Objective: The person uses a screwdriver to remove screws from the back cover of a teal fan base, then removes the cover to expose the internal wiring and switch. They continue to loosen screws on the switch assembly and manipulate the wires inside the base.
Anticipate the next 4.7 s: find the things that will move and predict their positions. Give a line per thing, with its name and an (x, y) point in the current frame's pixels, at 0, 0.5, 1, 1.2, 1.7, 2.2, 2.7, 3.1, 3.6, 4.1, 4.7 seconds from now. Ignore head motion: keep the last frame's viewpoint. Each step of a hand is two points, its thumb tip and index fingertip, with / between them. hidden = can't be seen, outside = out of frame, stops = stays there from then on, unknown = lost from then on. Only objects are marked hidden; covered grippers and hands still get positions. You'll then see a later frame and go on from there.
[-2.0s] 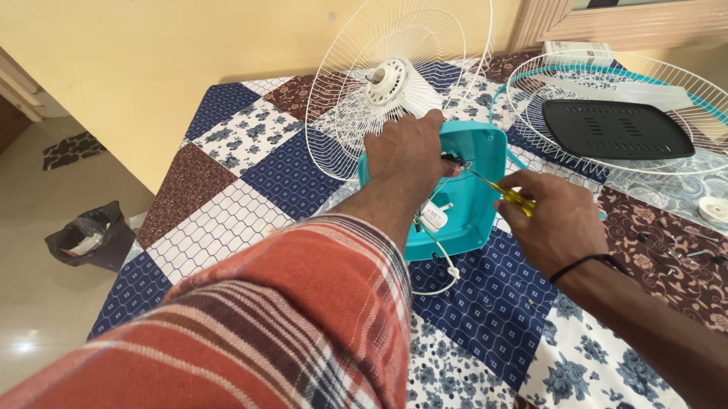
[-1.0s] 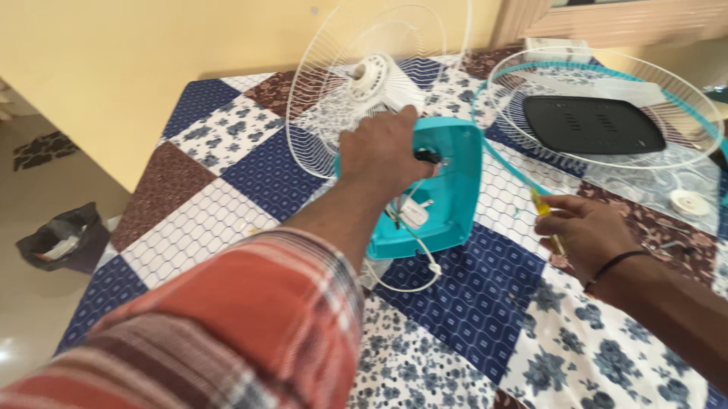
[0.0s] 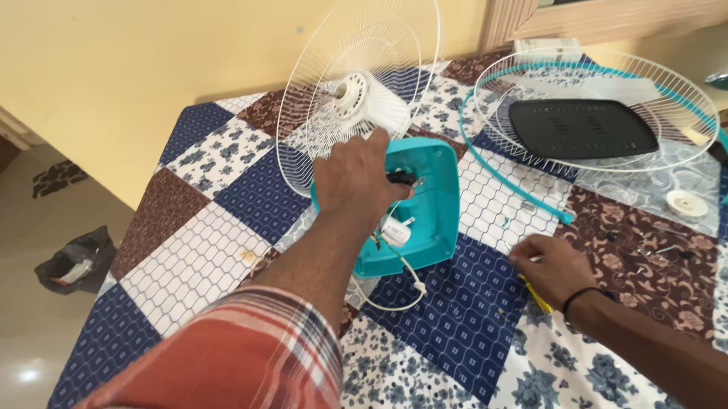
table fan with teal base: (409, 199) (405, 194) (408, 192) (409, 194) (405, 197) (403, 180) (403, 192) (404, 196) (406, 197) (379, 188) (379, 188)
small metal screw: (420, 182) (420, 182) (420, 183) (419, 182) (415, 187) (416, 183) (417, 179) (428, 194) (515, 203) (630, 237) (668, 248)
left hand: (412, 196)/(382, 152) (394, 196)/(379, 152) (389, 182)/(385, 144) (395, 187)/(385, 143) (396, 195)/(381, 144) (391, 200)/(379, 145) (390, 191)/(380, 147) (395, 193)/(381, 144) (408, 196)/(377, 149) (510, 156)/(487, 126) (611, 279)/(585, 253)
right hand: (513, 259)/(516, 261) (443, 184)/(426, 204) (430, 179)/(424, 190) (429, 183)/(430, 192) (430, 190)/(435, 186) (453, 176)/(433, 191) (431, 178)/(431, 185) (441, 198)/(448, 200) (526, 210)/(526, 211) (632, 244)/(628, 245) (663, 251)/(656, 251)

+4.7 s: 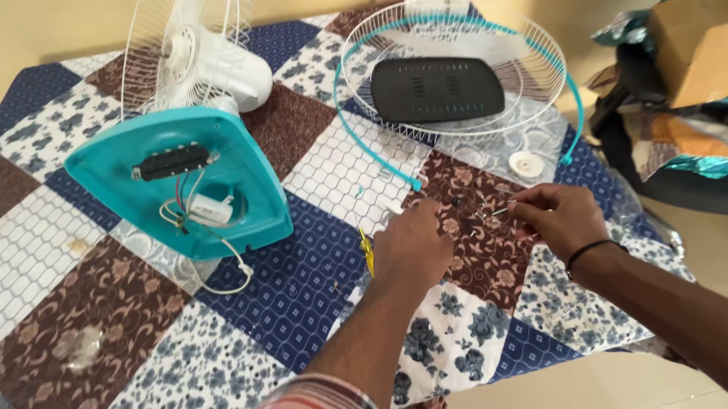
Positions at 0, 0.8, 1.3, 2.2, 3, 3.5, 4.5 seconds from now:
yellow screwdriver: (367, 250) (367, 250) (367, 250) (367, 250) (367, 250) (386, 239) (396, 178)
left hand: (446, 238)/(433, 211) (423, 232)/(416, 217) (425, 221)/(409, 195) (250, 216)/(256, 202) (302, 188)/(307, 177) (278, 181)/(279, 167) (185, 91)/(167, 51)
right hand: (515, 207)/(513, 207) (476, 210)/(474, 201) (511, 181)/(505, 181) (401, 198)/(400, 198) (422, 240)/(431, 227) (392, 267)/(390, 249) (404, 185)/(404, 179)

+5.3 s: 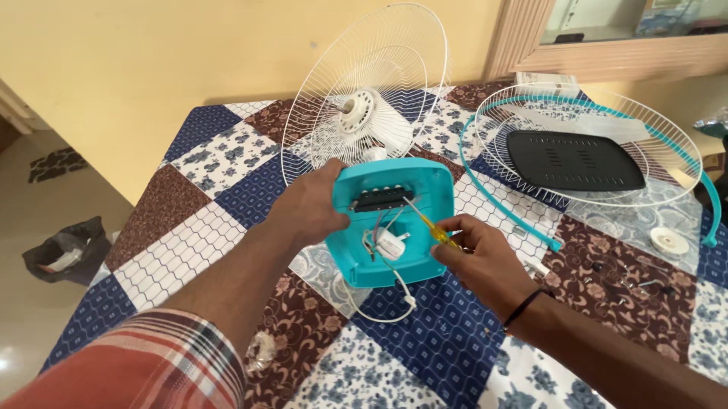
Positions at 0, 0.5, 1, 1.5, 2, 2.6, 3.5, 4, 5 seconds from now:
yellow screwdriver: (437, 232) (399, 241) (381, 243) (369, 240) (375, 237) (377, 239) (368, 238) stops
left hand: (341, 223)/(341, 184) (380, 207)/(379, 173) (378, 201)/(381, 184) (380, 202)/(383, 182) (356, 197)/(379, 176) (373, 204)/(372, 178) (362, 199)/(373, 184) stops
right hand: (436, 250)/(433, 236) (399, 257)/(395, 243) (383, 256)/(378, 245) (367, 249)/(366, 240) (375, 248)/(371, 241) (376, 251)/(375, 243) (369, 250)/(364, 243) stops

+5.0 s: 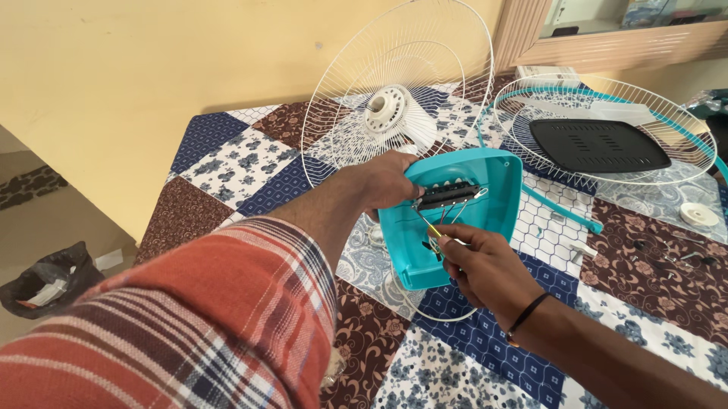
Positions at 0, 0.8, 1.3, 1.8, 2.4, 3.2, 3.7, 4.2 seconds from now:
yellow screwdriver: (435, 231) (438, 224) (433, 228) (433, 226) (445, 227) (434, 230) (435, 220) (463, 238)
left hand: (424, 192)/(427, 176) (425, 191)/(428, 176) (422, 194)/(429, 173) (404, 191)/(431, 175) (401, 189)/(425, 173) (404, 190)/(421, 182) (403, 182)/(416, 175) (463, 204)/(459, 138)
right hand: (442, 237)/(430, 236) (444, 231)/(443, 231) (435, 233)/(435, 241) (437, 232)/(436, 240) (437, 233)/(443, 222) (441, 239)/(432, 247) (456, 237)/(452, 228) (466, 249)/(467, 240)

